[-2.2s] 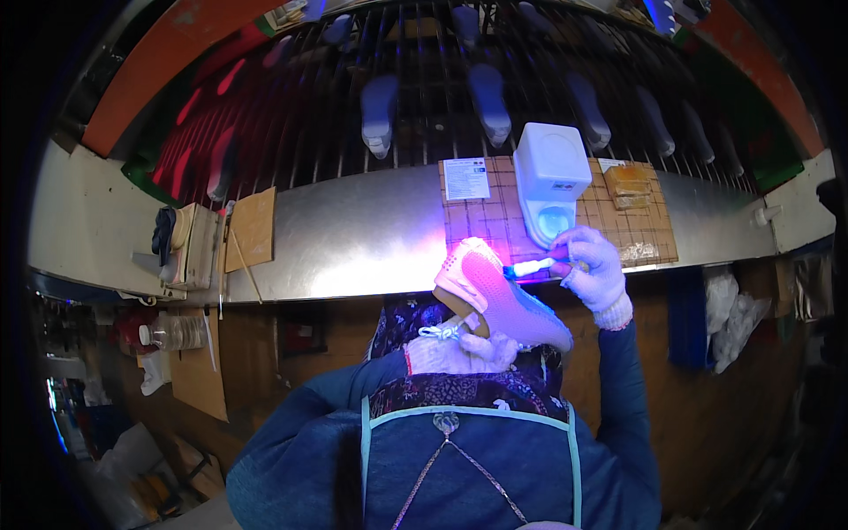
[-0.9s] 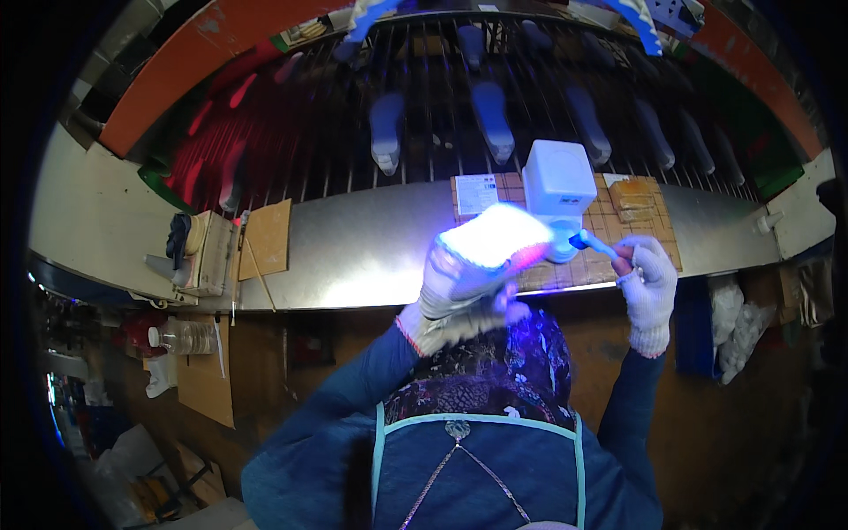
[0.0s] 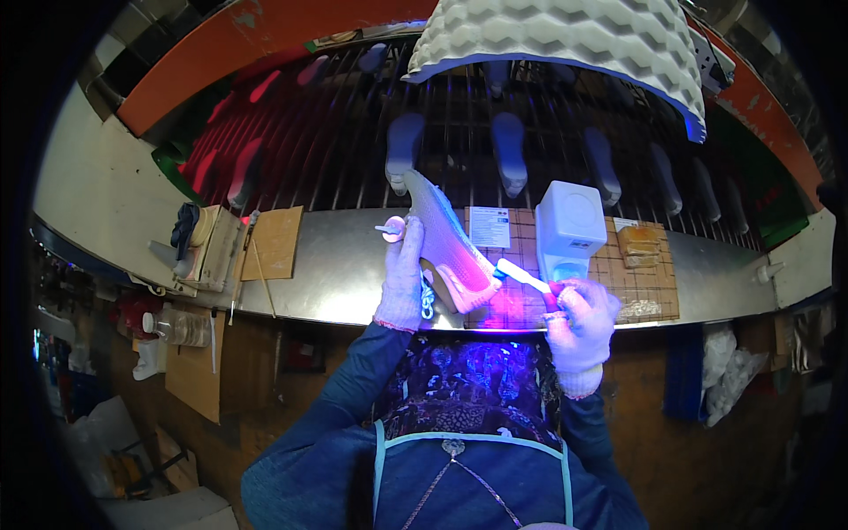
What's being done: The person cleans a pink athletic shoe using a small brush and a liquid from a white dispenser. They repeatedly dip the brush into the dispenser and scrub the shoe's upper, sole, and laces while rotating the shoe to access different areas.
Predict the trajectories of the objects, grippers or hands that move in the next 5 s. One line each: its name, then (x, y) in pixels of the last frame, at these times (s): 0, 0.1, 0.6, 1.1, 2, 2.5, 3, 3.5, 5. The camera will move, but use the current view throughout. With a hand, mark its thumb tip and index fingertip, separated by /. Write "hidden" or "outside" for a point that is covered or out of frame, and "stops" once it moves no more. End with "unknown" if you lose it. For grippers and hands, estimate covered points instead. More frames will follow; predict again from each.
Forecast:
pink knit athletic shoe: (448, 246) (447, 246) (461, 253) (456, 249) (346, 182) (319, 150) stops
pink knit athletic shoe: (403, 150) (403, 150) (403, 150) (403, 150) (403, 150) (403, 150) (403, 150) (385, 157) (385, 271)
small brush with blue bristles: (534, 282) (536, 281) (546, 275) (545, 269) (527, 232) (519, 283) (520, 281) (594, 319) (585, 299)
left hand: (415, 222)/(429, 216) (417, 221)/(431, 217) (441, 217)/(459, 219) (440, 207)/(480, 214) (344, 201)/(362, 193) (305, 171)/(315, 159) (405, 146)/(364, 126) (379, 133)/(378, 132) (381, 217)/(385, 207)
right hand: (552, 311)/(555, 298) (551, 305)/(558, 298) (566, 287)/(565, 273) (557, 279)/(564, 271) (528, 244)/(518, 241) (526, 290)/(517, 291) (523, 293)/(512, 290) (588, 330)/(585, 321) (598, 312)/(597, 310)

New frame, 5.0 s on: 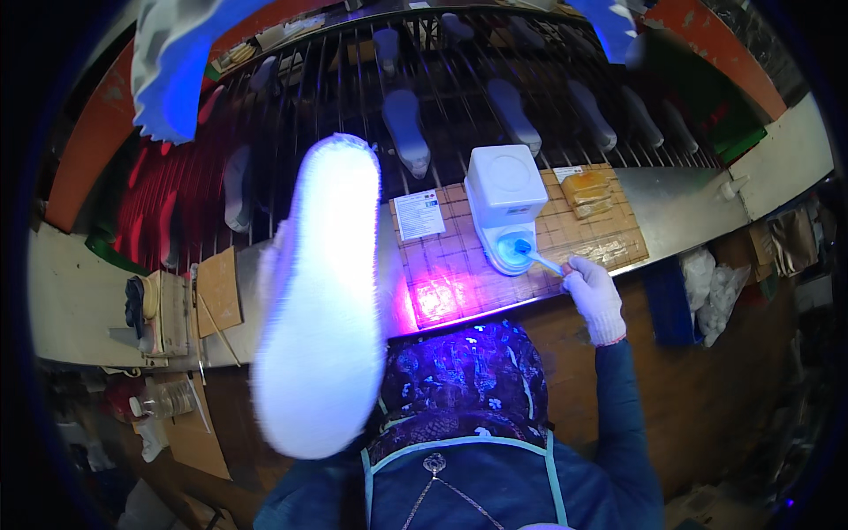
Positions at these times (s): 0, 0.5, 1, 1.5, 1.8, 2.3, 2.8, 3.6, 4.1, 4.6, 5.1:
pink knit athletic shoe: (325, 294) (430, 261) (424, 279) (425, 274) (420, 260) (402, 242) (401, 237) (398, 228) (402, 230) (397, 225) (403, 217)
small brush with blue bristles: (546, 262) (506, 259) (478, 214) (486, 225) (480, 232) (469, 235) (469, 221) (474, 265) (470, 207) (478, 245) (476, 238)
left hand: (301, 242)/(306, 227) (419, 257)/(414, 245) (414, 286)/(417, 281) (415, 284)/(421, 275) (408, 268)/(415, 257) (395, 242)/(392, 224) (393, 229)/(378, 211) (384, 222)/(384, 206) (382, 223)/(396, 214) (377, 216)/(384, 201) (378, 203)/(375, 180)
right hand: (563, 273)/(562, 270) (528, 290)/(529, 272) (495, 243)/(495, 225) (502, 242)/(503, 227) (508, 249)/(503, 229) (516, 248)/(501, 226) (490, 232)/(479, 219) (492, 296)/(492, 280) (505, 235)/(505, 223) (498, 257)/(494, 246) (492, 265)/(488, 256)

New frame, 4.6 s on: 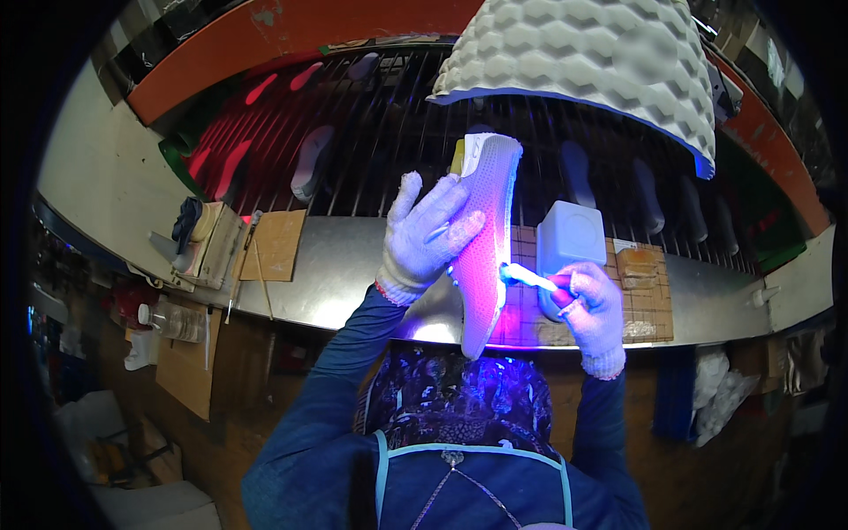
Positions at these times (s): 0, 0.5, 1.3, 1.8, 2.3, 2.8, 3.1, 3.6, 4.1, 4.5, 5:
pink knit athletic shoe: (484, 241) (489, 237) (478, 236) (476, 231) (484, 223) (489, 221) (490, 240) (507, 300) (491, 307) (454, 304) (452, 298)
small brush with blue bristles: (539, 281) (539, 275) (543, 288) (544, 266) (556, 270) (566, 231) (558, 227) (558, 262) (582, 315) (584, 306) (580, 315)
left hand: (466, 228)/(483, 218) (470, 218)/(478, 198) (454, 223)/(461, 198) (451, 217)/(462, 195) (442, 205)/(452, 186) (455, 242)/(449, 208) (462, 300)/(455, 241) (486, 357)/(495, 320) (475, 360)/(491, 319) (411, 275)/(446, 271) (414, 258)/(455, 258)
right hand: (553, 296)/(552, 286) (545, 303)/(544, 293) (555, 321)/(555, 310) (558, 300)/(560, 287) (564, 301)/(567, 290) (571, 265)/(573, 250) (563, 261)/(566, 245) (557, 284)/(561, 271) (586, 330)/(585, 320) (593, 321)/(595, 318) (587, 322)/(584, 327)

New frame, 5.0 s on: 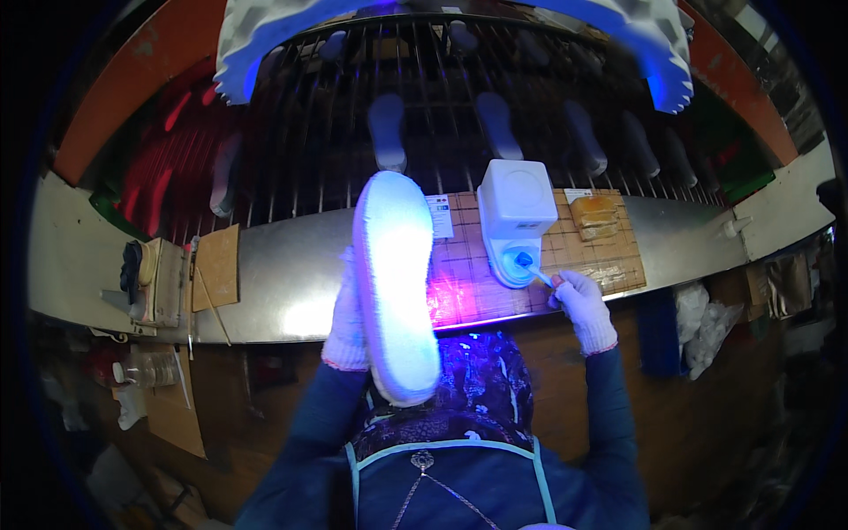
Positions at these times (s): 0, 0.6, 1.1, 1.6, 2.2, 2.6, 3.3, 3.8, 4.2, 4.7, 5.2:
pink knit athletic shoe: (396, 288) (430, 279) (421, 281) (434, 274) (432, 260) (428, 258) (426, 273) (429, 274) (433, 274) (419, 270) (405, 269)
small brush with blue bristles: (542, 276) (479, 262) (471, 204) (500, 209) (501, 216) (493, 234) (494, 230) (499, 231) (493, 223) (477, 270) (493, 313)
left hand: (347, 254)/(392, 244) (400, 267)/(404, 233) (404, 287)/(394, 238) (413, 267)/(417, 221) (404, 219)/(424, 194) (395, 205)/(422, 189) (397, 223)/(423, 202) (403, 230)/(430, 207) (396, 224)/(428, 208) (367, 239)/(403, 219) (374, 242)/(368, 216)
right hand: (550, 282)/(548, 288) (492, 289)/(500, 281) (480, 224)/(496, 226) (512, 232)/(513, 216) (514, 233)/(515, 216) (512, 244)/(509, 229) (517, 243)/(514, 231) (522, 250)/(522, 231) (513, 249)/(515, 236) (495, 281)/(489, 274) (501, 330)/(506, 330)

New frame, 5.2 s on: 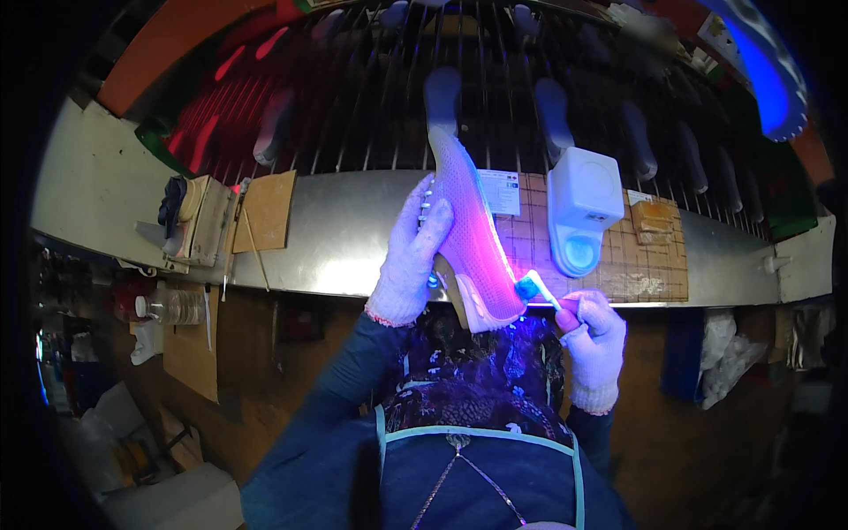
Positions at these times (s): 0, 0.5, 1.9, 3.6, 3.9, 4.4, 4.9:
pink knit athletic shoe: (472, 236) (474, 239) (462, 190) (473, 201) (477, 202) (498, 234) (508, 307)
small brush with blue bristles: (549, 295) (533, 264) (548, 251) (555, 221) (558, 221) (564, 219) (544, 247)
left hand: (448, 203)/(439, 178) (461, 215)/(442, 186) (438, 152)/(431, 139) (432, 165)/(456, 172) (442, 169)/(469, 181) (475, 223)/(501, 251) (503, 309)/(521, 341)
right hand: (555, 314)/(559, 314) (545, 285)/(551, 277) (561, 268)/(568, 259) (574, 242)/(581, 231) (576, 234)/(580, 223) (579, 225)/(586, 214) (573, 257)/(572, 242)

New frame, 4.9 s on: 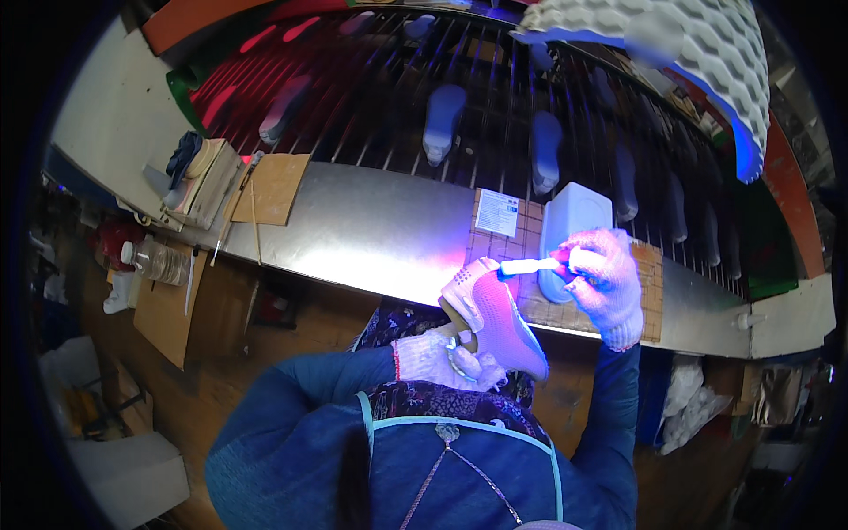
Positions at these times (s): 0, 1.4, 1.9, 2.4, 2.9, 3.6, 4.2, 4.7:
pink knit athletic shoe: (492, 318) (502, 339) (504, 336) (495, 321) (474, 237) (387, 151) (352, 109) hidden
small brush with blue bristles: (537, 265) (550, 306) (548, 289) (559, 321) (514, 239) (473, 266) (520, 285) (560, 319)
left hand: (487, 320)/(501, 351) (484, 342)/(511, 364) (492, 340)/(510, 366) (491, 316)/(516, 345) (443, 192)/(487, 212) (374, 150)/(390, 146) (336, 123)/(332, 135) (427, 129)/(427, 131)
right hand: (561, 278)/(562, 264) (566, 322)/(571, 314) (572, 309)/(573, 299) (576, 329)/(582, 324) (536, 272)/(541, 260) (477, 277)/(472, 273) (518, 300)/(515, 297) (567, 327)/(561, 324)

